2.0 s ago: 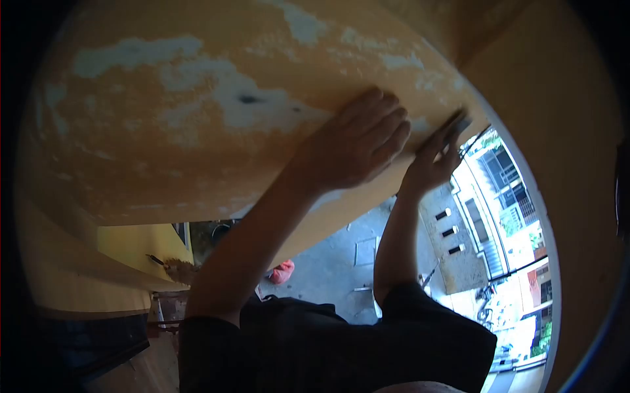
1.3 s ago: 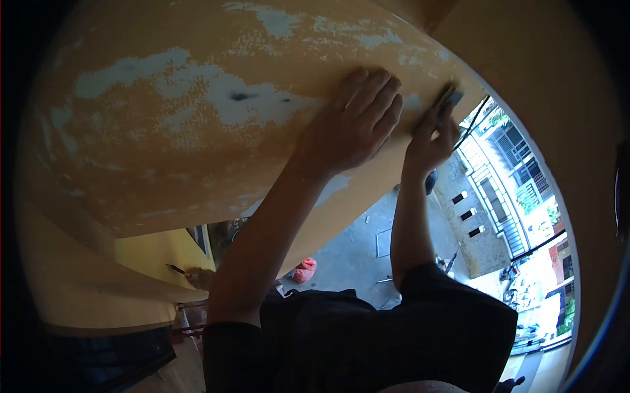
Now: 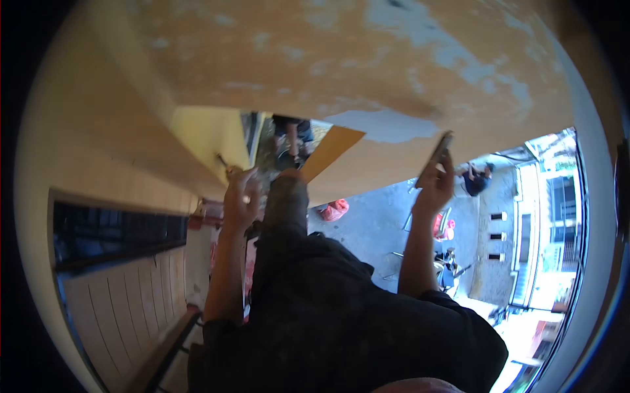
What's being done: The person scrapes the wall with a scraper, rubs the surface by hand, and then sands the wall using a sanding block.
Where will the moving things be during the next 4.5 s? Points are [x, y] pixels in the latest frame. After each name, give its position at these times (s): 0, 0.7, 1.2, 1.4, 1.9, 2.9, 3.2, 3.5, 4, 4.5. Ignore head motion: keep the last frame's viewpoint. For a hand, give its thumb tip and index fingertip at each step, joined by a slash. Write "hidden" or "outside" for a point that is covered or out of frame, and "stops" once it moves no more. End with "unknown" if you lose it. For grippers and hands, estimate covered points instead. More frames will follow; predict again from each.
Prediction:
dark sanding block: [435, 159] [417, 218] [400, 213] [395, 203] [374, 198] [360, 190] [349, 191] [337, 187] [373, 200] [405, 192]
left hand: [258, 186]/[256, 171] [388, 206]/[397, 194] [392, 193]/[396, 182] [384, 190]/[383, 185] [377, 187]/[369, 172] [368, 185]/[359, 167] [357, 182]/[348, 162] [343, 177]/[334, 159] [321, 186]/[317, 173] [289, 174]/[285, 166]
right hand: [431, 164]/[447, 154] [417, 222]/[426, 215] [401, 217]/[407, 218] [397, 209]/[406, 204] [375, 203]/[386, 194] [356, 207]/[369, 188] [347, 204]/[358, 185] [333, 201]/[344, 181] [370, 209]/[382, 196] [402, 201]/[413, 189]

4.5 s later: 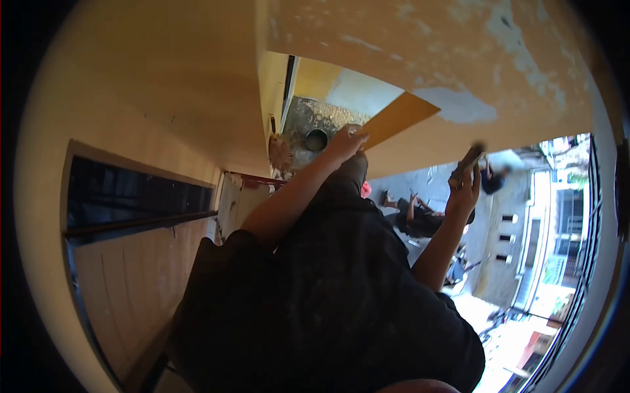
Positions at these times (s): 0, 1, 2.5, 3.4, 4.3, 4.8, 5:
dark sanding block: [468, 164] [468, 192] [468, 177] [460, 188] [449, 178] [441, 163] [441, 161]
left hand: [368, 135]/[358, 130] [389, 93]/[385, 93] [487, 119]/[504, 95] [439, 128]/[444, 95] [430, 129]/[430, 93] [433, 133]/[433, 97] [422, 128]/[427, 96]
right hand: [467, 171]/[473, 163] [471, 196]/[472, 190] [468, 184]/[472, 178] [461, 195]/[464, 189] [451, 184]/[453, 178] [443, 170]/[445, 163] [442, 166]/[444, 160]

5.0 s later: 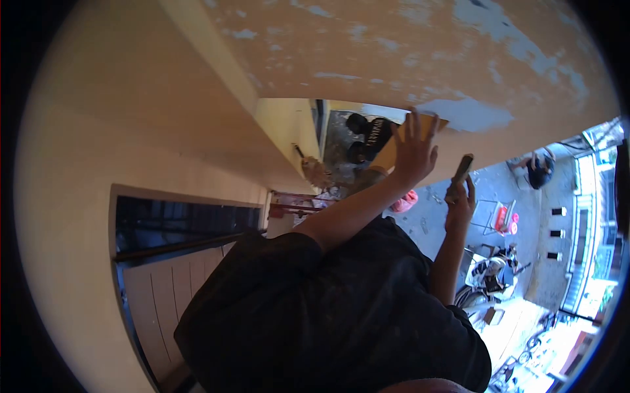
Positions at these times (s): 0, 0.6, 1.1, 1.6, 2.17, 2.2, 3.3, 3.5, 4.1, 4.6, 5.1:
dark sanding block: [460, 177] [456, 172] [455, 172] [456, 174] [469, 178] [468, 177] [448, 167] [447, 168] [446, 160] stops
left hand: [433, 147]/[431, 113] [436, 147]/[438, 114] [438, 150]/[439, 113] [453, 159]/[461, 124] [463, 43]/outside [457, 51]/outside unknown
right hand: [460, 184]/[464, 175] [458, 179]/[463, 169] [457, 179]/[461, 169] [457, 182]/[462, 173] [469, 185]/[473, 177] [467, 185]/[472, 177] [450, 174]/[453, 163] [451, 175]/[453, 165] [448, 167]/[452, 156] stops

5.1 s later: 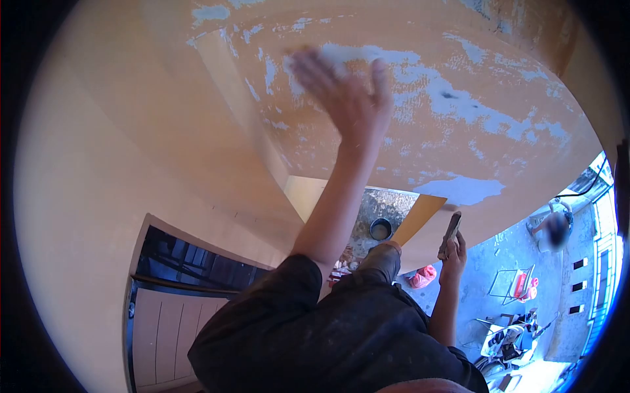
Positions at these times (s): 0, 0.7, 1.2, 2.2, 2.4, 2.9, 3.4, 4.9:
dark sanding block: [449, 235] [455, 235] [519, 236] [556, 163] [564, 158] [571, 154] [571, 152] [584, 142]
left hand: [376, 65]/[306, 52] [475, 188]/[489, 162] [457, 140]/[449, 105] [449, 161]/[444, 115] [453, 163]/[445, 115] [458, 168]/[445, 114] [461, 170]/[450, 115] [458, 173]/[452, 120]
right hand: [450, 241]/[455, 231] [454, 243]/[458, 233] [514, 241]/[524, 235] [546, 166]/[560, 165] [554, 162]/[567, 161] [559, 160]/[573, 154] [559, 156]/[573, 152] [573, 147]/[587, 143]

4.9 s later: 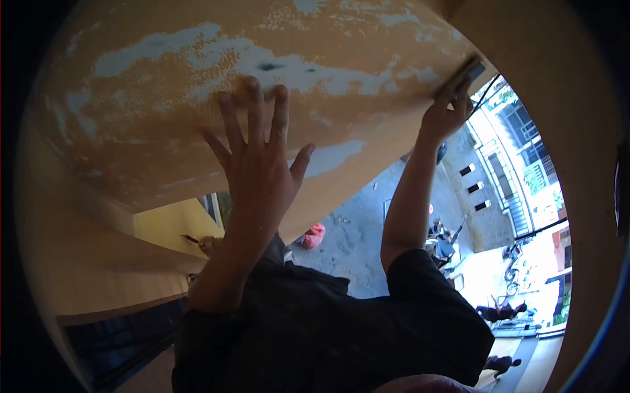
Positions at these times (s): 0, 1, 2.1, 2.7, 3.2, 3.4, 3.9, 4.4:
dark sanding block: [464, 81] [450, 87] [445, 87] [451, 85] [449, 87] [464, 77] [443, 91] [454, 88]
left hand: [310, 149]/[288, 92] [229, 135]/[184, 88] [223, 133]/[182, 91] [226, 135]/[183, 91] [228, 135]/[187, 93] [227, 136]/[189, 92] [222, 131]/[180, 89] [229, 140]/[189, 93]
right hand: [449, 87]/[468, 81] [434, 96]/[453, 89] [436, 89]/[455, 81] [440, 92]/[458, 85] [439, 97]/[457, 90] [450, 86]/[466, 80] [432, 98]/[450, 91] [443, 99]/[460, 89]

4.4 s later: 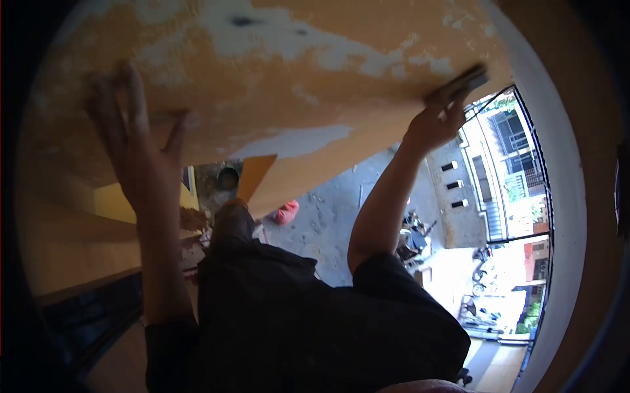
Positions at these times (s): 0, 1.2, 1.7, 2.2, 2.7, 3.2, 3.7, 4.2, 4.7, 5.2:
dark sanding block: [459, 87] [473, 78] [452, 91] [472, 85] [457, 87] [467, 83] [467, 82] [470, 82] [461, 88] [457, 92]
left hand: [188, 116]/[140, 61] [323, 95]/[362, 18] [402, 71]/[421, 38] [441, 84]/[432, 75] [439, 73]/[432, 65] [439, 78]/[434, 71] [433, 76]/[430, 69] [441, 78]/[437, 72] [444, 82]/[442, 73] [440, 81]/[436, 73]
right hand: [444, 96]/[465, 89] [458, 82]/[476, 81] [432, 96]/[454, 93] [457, 84]/[478, 81] [426, 93]/[448, 90] [447, 91]/[465, 86] [436, 90]/[458, 86] [461, 81]/[481, 77] [436, 94]/[455, 87] [448, 87]/[466, 80]

